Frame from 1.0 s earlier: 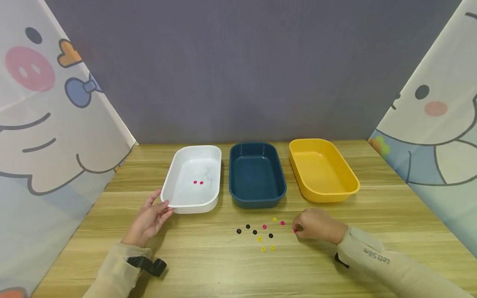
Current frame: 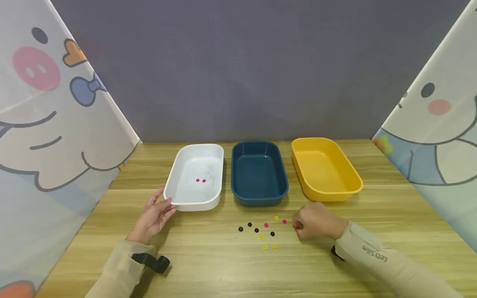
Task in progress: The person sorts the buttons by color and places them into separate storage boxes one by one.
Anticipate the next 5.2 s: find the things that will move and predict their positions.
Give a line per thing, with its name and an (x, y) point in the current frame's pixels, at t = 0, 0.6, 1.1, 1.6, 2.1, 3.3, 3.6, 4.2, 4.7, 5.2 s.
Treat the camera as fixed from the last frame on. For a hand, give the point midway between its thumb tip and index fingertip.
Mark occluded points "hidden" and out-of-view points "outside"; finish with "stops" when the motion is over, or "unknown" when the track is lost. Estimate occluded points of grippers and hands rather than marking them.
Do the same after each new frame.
small pink button: hidden (288, 218) (277, 218) (267, 210) (261, 200) (247, 193) (243, 189) (233, 187) (228, 184) (224, 180)
right hand: (302, 235) (292, 224) (280, 223) (269, 214) (263, 205) (247, 198) (243, 194) (233, 190) (228, 188) (224, 183)

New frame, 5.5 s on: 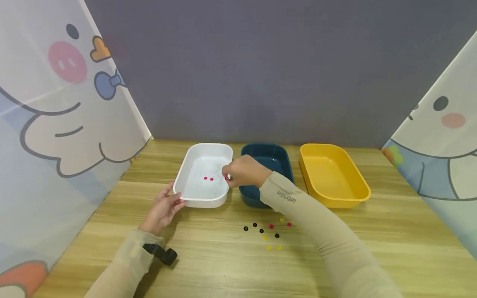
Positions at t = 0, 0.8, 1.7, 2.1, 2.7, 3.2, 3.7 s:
small pink button: (226, 177) (218, 175) (209, 170) (208, 166) (203, 165) (199, 169) (204, 188)
right hand: (225, 181) (218, 180) (208, 175) (208, 172) (203, 169) (197, 171) (199, 181)

